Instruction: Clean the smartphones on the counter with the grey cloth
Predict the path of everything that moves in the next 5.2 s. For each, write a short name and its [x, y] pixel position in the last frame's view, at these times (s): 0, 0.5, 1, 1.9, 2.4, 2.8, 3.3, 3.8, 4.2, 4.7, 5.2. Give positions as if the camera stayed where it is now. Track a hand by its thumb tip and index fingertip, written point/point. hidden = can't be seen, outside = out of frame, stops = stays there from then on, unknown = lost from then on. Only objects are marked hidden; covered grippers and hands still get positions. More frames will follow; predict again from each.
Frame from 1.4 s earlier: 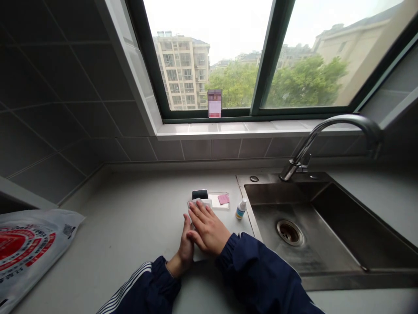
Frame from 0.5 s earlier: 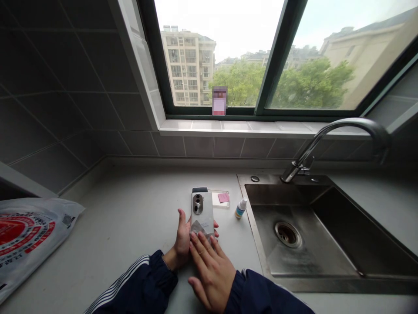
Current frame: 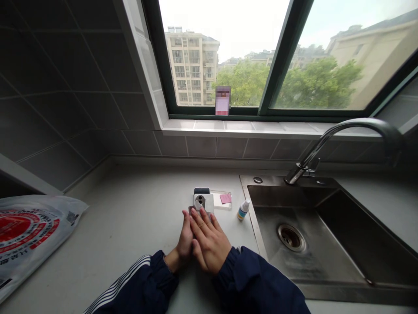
grey cloth: [198, 211] [199, 193] [203, 199] [212, 211] [213, 221] [212, 230] [207, 230] [199, 227] [209, 228] [197, 227] [213, 229]
left hand: [186, 211]/[205, 208] [190, 212]/[203, 203] [190, 211]/[203, 203] [193, 209]/[212, 203] [197, 210]/[217, 206] [192, 209]/[214, 204] [192, 208]/[215, 210] [188, 207]/[214, 212] [187, 207]/[216, 213] [189, 207]/[215, 213] [191, 207]/[217, 210]
right hand: [196, 244]/[189, 217] [194, 217]/[191, 200] [199, 206]/[195, 194] [210, 214]/[210, 195] [217, 216]/[216, 198] [216, 231]/[214, 210] [208, 261]/[200, 241] [200, 255]/[191, 243] [213, 254]/[204, 243] [198, 253]/[191, 243] [216, 255]/[208, 243]

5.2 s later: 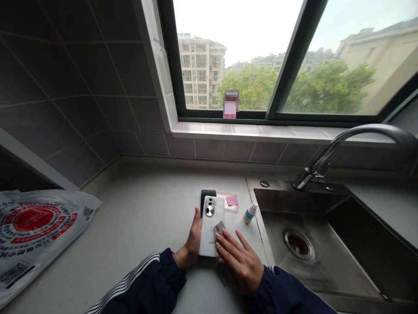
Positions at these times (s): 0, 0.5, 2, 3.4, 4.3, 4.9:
white smartphone: [212, 225] [215, 231] [211, 223] [230, 206] stops
pink smartphone: [208, 193] [208, 193] [208, 193] [208, 193] [211, 207] [210, 210]
grey cloth: [219, 230] [219, 235] [223, 228] [225, 218] [227, 231] [221, 239]
left hand: [199, 208]/[224, 211] [205, 211]/[225, 209] [198, 208]/[224, 210] [201, 206]/[197, 195] [213, 220]/[203, 197] [209, 214]/[197, 194]
right hand: [223, 256]/[215, 244] [224, 227]/[222, 208] [227, 250]/[219, 241] [231, 216]/[232, 218] [232, 233]/[232, 227] [230, 236]/[226, 230]

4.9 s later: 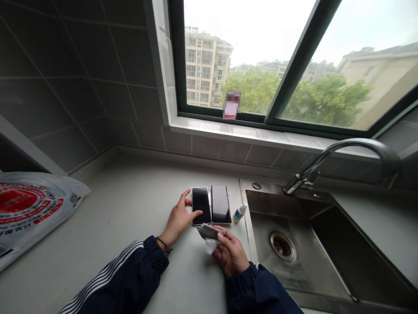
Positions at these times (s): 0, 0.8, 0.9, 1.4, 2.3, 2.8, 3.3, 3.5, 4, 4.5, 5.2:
pink smartphone: [201, 206] [199, 206] [199, 207] [194, 202] [186, 201] [185, 201] [186, 203] [187, 205] [188, 203] [190, 202] [195, 208]
grey cloth: [209, 235] [211, 237] [212, 238] [208, 242] [209, 255] [211, 257] [218, 198] [189, 195] [185, 205] [186, 207] [194, 206]
left hand: [200, 211]/[190, 190] [197, 203]/[195, 201] [197, 203]/[194, 201] [190, 200]/[189, 198] [180, 198]/[180, 196] [179, 197]/[180, 196] [182, 199]/[183, 198] [182, 200]/[186, 196] [171, 195]/[188, 191] [176, 194]/[191, 193] unknown
right hand: [218, 233]/[215, 227] [217, 237]/[216, 226] [217, 241]/[215, 223] [213, 240]/[209, 227] [219, 248]/[210, 233] [214, 246]/[207, 239] [217, 198]/[215, 190] [185, 212]/[186, 193] [176, 231]/[181, 203] [179, 236]/[183, 208] [180, 234]/[187, 207]

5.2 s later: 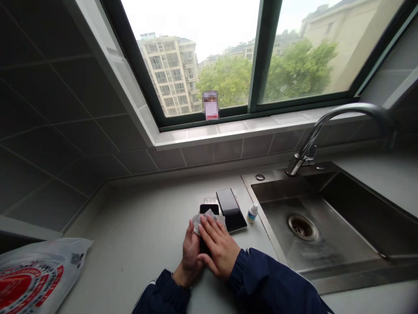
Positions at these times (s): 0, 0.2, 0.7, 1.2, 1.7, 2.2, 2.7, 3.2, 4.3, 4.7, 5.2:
pink smartphone: [206, 227] [208, 229] [208, 230] [216, 234] [208, 234] [209, 231] [209, 231] [208, 231] [205, 231] [213, 238] [201, 231]
grey cloth: [205, 222] [204, 237] [200, 241] [210, 224] [205, 232] [205, 235] [204, 236] [203, 237] [203, 239] [210, 217] [199, 246]
right hand: [200, 257]/[198, 226] [196, 286]/[194, 248] [201, 283]/[194, 250] [208, 259]/[206, 229] [208, 261]/[202, 235] [209, 269]/[198, 246] [211, 266]/[198, 245] [210, 268]/[197, 247] [208, 268]/[198, 247] [214, 244]/[210, 221] [206, 273]/[195, 253]

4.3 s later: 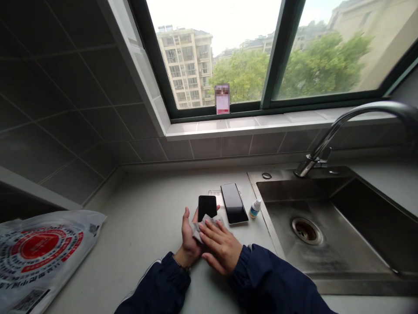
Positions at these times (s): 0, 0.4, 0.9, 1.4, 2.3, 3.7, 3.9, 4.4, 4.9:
pink smartphone: [207, 220] [214, 227] [204, 219] [211, 221] [208, 221] [206, 221] [204, 221] [206, 220] [215, 224]
grey cloth: [204, 227] [213, 207] [200, 233] [208, 219] [206, 224] [206, 220] [203, 234] [201, 235] [210, 220]
left hand: [191, 209]/[209, 202] [198, 212]/[216, 206] [186, 207]/[205, 200] [192, 210]/[212, 204] [189, 209]/[212, 203] [190, 209]/[210, 203] [187, 209]/[207, 202] [186, 209]/[206, 201] [194, 213]/[214, 209]
right hand: [207, 253]/[199, 233] [214, 233]/[213, 211] [205, 257]/[196, 239] [209, 244]/[203, 222] [211, 244]/[202, 228] [214, 239]/[207, 223] [210, 250]/[202, 239] [202, 265]/[193, 243] [210, 245]/[204, 221]

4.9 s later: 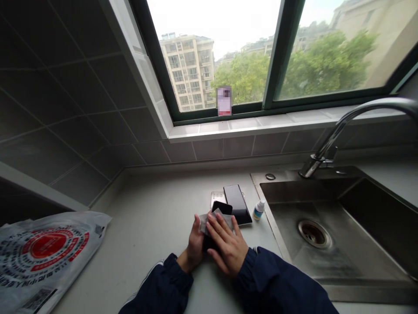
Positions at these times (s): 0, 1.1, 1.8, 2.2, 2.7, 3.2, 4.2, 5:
pink smartphone: [217, 226] [214, 225] [211, 223] [208, 222] [215, 222] [221, 227] [211, 218] [217, 210]
grey cloth: [212, 222] [214, 216] [209, 229] [204, 236] [212, 223] [216, 218] [211, 224] [232, 244]
left hand: [197, 215]/[217, 210] [203, 217]/[207, 206] [196, 211]/[210, 202] [201, 214]/[213, 206] [206, 217]/[217, 208] [209, 226]/[213, 219] [205, 214]/[210, 204] [200, 212]/[210, 204]
right hand: [213, 247]/[207, 223] [214, 243]/[210, 219] [211, 253]/[204, 234] [211, 256]/[201, 242] [211, 254]/[209, 222] [215, 242]/[216, 216] [220, 242]/[211, 226] [231, 217]/[230, 213]

